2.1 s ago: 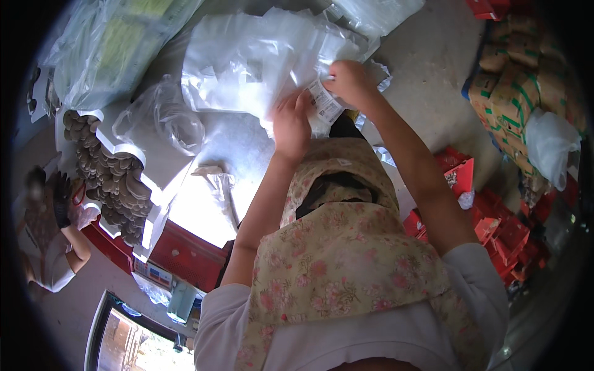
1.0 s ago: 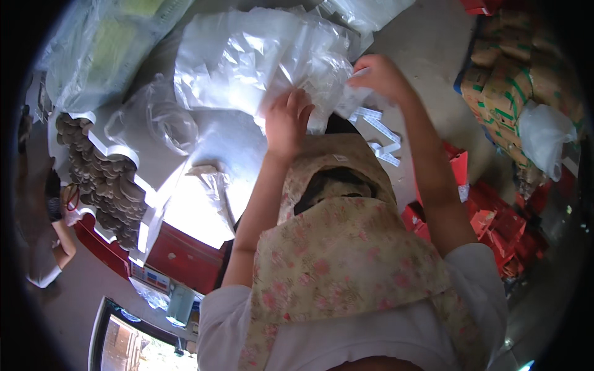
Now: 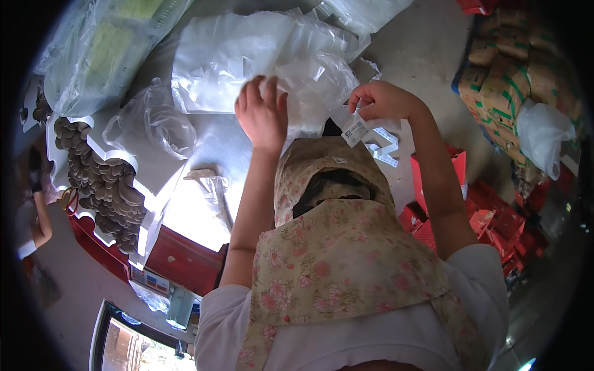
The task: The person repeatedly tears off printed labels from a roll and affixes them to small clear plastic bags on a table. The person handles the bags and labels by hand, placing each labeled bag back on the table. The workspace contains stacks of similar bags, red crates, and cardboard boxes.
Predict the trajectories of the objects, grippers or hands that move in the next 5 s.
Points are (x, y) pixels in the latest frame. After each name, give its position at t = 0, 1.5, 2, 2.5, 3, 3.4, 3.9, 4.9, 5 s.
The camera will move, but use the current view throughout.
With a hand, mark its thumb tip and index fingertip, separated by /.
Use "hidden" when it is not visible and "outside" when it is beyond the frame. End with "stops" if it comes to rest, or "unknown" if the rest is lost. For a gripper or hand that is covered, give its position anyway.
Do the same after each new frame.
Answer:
strip of printed white labels: (353, 127) (362, 137) (319, 115) (323, 110) (343, 119) (297, 113) (292, 113) (431, 164) (435, 170)
stack of clear plastic bags: (260, 70) (271, 66) (262, 70) (258, 71) (253, 71) (261, 65) (259, 59) (277, 74) (277, 74)
left hand: (279, 96)/(273, 77) (244, 46)/(240, 48) (256, 84)/(238, 71) (251, 79)/(242, 78) (241, 86)/(224, 76) (252, 86)/(233, 82) (230, 79)/(222, 75) (298, 19)/(291, 4) (288, 20)/(279, 13)
right hand: (361, 118)/(352, 114) (369, 128)/(359, 121) (326, 104)/(323, 102) (326, 98)/(336, 97) (349, 110)/(353, 109) (292, 89)/(284, 91) (294, 92)/(287, 91) (441, 165)/(436, 149) (446, 172)/(440, 158)

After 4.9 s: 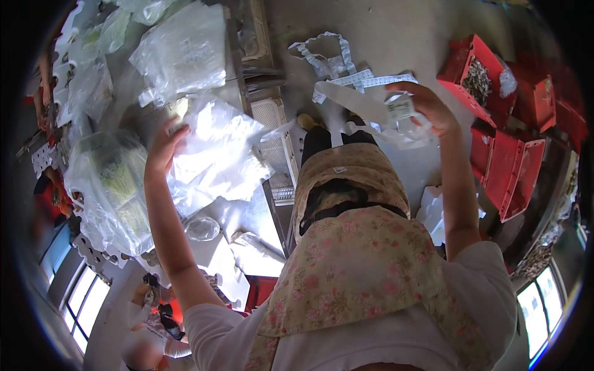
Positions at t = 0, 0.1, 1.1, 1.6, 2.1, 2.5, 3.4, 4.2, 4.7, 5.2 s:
strip of printed white labels: (394, 109) (412, 107) (408, 136) (395, 137) (389, 140) (388, 115) (281, 101) (244, 124) (259, 153) (256, 157)
clear plastic bag: (329, 67) (329, 67) (329, 67) (329, 67) (329, 67) (332, 84) (294, 143) (221, 160) (216, 155) (216, 155)
left hand: (184, 128)/(177, 116) (184, 129)/(183, 122) (180, 64)/(181, 57) (318, 72)/(320, 68) (325, 67)/(323, 63) (319, 83)/(324, 83) (278, 148)/(273, 134) (205, 171)/(187, 171) (254, 157)/(246, 152) (255, 162)/(246, 155)
right hand: (404, 101)/(389, 88) (424, 99)/(410, 88) (441, 138)/(441, 145) (423, 152)/(420, 149) (420, 177)/(419, 178) (403, 132)/(398, 125) (287, 149)/(290, 142) (233, 110)/(230, 107) (268, 141)/(253, 139) (265, 151)/(248, 151)

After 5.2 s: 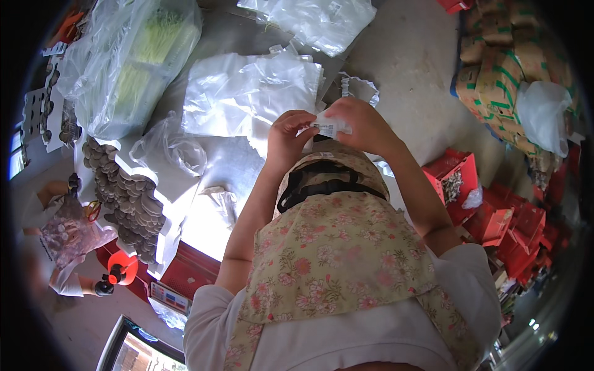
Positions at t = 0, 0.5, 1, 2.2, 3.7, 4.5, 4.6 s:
strip of printed white labels: (327, 127) (318, 140) (330, 143) (370, 129) (338, 110) (299, 120) (299, 119)
stack of clear plastic bags: (249, 96) (249, 96) (249, 96) (249, 96) (251, 98) (233, 99) (233, 99)
clear plastic bag: (283, 100) (283, 100) (286, 102) outside hidden hidden hidden
left hand: (316, 131)/(315, 119) (303, 134)/(299, 127) (282, 116)/(280, 106) outside (283, 120)/(269, 111) (242, 131)/(234, 126) (261, 126)/(255, 120)
right hand: (343, 128)/(330, 117) (333, 132)/(332, 129) (341, 138)/(339, 134) (381, 124)/(377, 117) (346, 99)/(347, 95) (285, 104)/(287, 100) (286, 104)/(289, 100)

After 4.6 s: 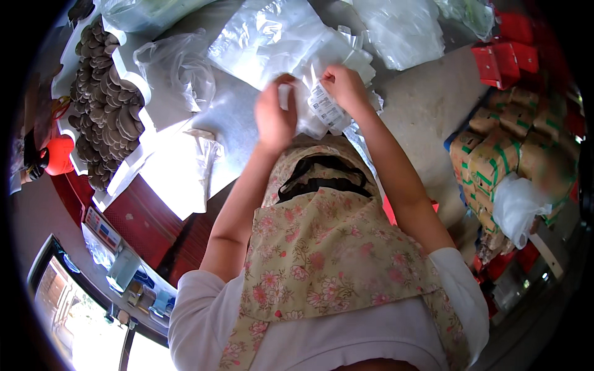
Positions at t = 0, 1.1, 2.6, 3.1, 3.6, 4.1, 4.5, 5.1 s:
strip of printed white labels: (325, 104) (357, 119) (363, 119) (331, 105) (365, 117) (323, 108) (365, 121) (349, 121)
stack of clear plastic bags: (283, 51) (291, 59) (292, 59) (301, 54) (294, 56) (297, 52) (294, 59) (295, 60)
left hand: (294, 93)/(292, 83) (313, 94)/(304, 81) (320, 113)/(319, 109) (255, 68)/(251, 56) (326, 113)/(320, 107) (304, 95)/(296, 81) (322, 112)/(319, 107) (326, 120)/(322, 106)
right hand: (321, 83)/(326, 81) (365, 110)/(368, 105) (376, 111)/(381, 108) (333, 88)/(334, 85) (369, 110)/(370, 107) (326, 92)/(329, 91) (368, 111)/(370, 110) (354, 112)/(360, 108)

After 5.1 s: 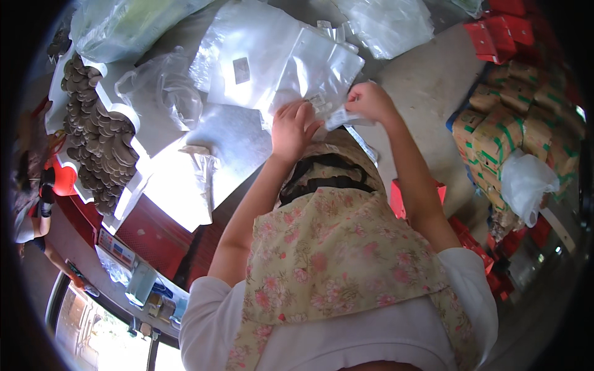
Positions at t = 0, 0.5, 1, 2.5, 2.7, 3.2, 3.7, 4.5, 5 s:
strip of printed white labels: (342, 117) (330, 135) (321, 110) (320, 113) (312, 110) (317, 111) (342, 124) (347, 123) (333, 112)
left hand: (317, 120)/(311, 107) (255, 85)/(259, 83) (236, 93)/(228, 83) (231, 84)/(225, 78) (290, 103)/(288, 94) (294, 103)/(293, 94) (287, 95)/(286, 92) (304, 106)/(303, 104) (313, 116)/(310, 108)
right hand: (345, 108)/(352, 102) (324, 120)/(327, 117) (322, 91)/(322, 89) (321, 100)/(320, 96) (323, 105)/(320, 98) (316, 92)/(319, 89) (345, 112)/(345, 113) (350, 112)/(350, 111) (335, 99)/(345, 97)

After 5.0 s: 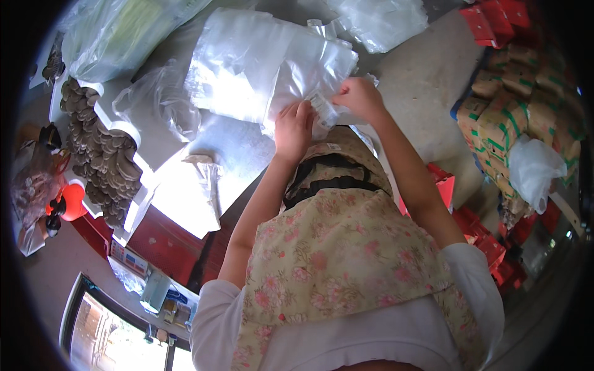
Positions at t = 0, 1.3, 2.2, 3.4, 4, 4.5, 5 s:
strip of printed white labels: (332, 111) (357, 119) (357, 117) (318, 110) (337, 128) (362, 105) (318, 113)
left hand: (312, 117)/(309, 109) (308, 113)/(305, 110) (308, 110)/(304, 110) (313, 119)/(309, 105) (277, 100)/(277, 101) (316, 118)/(314, 114) (256, 100)/(250, 93)
right hand: (334, 97)/(343, 94) (360, 111)/(361, 109) (359, 109)/(362, 108) (315, 96)/(320, 90) (332, 114)/(324, 112) (359, 105)/(361, 100) (313, 99)/(313, 91)

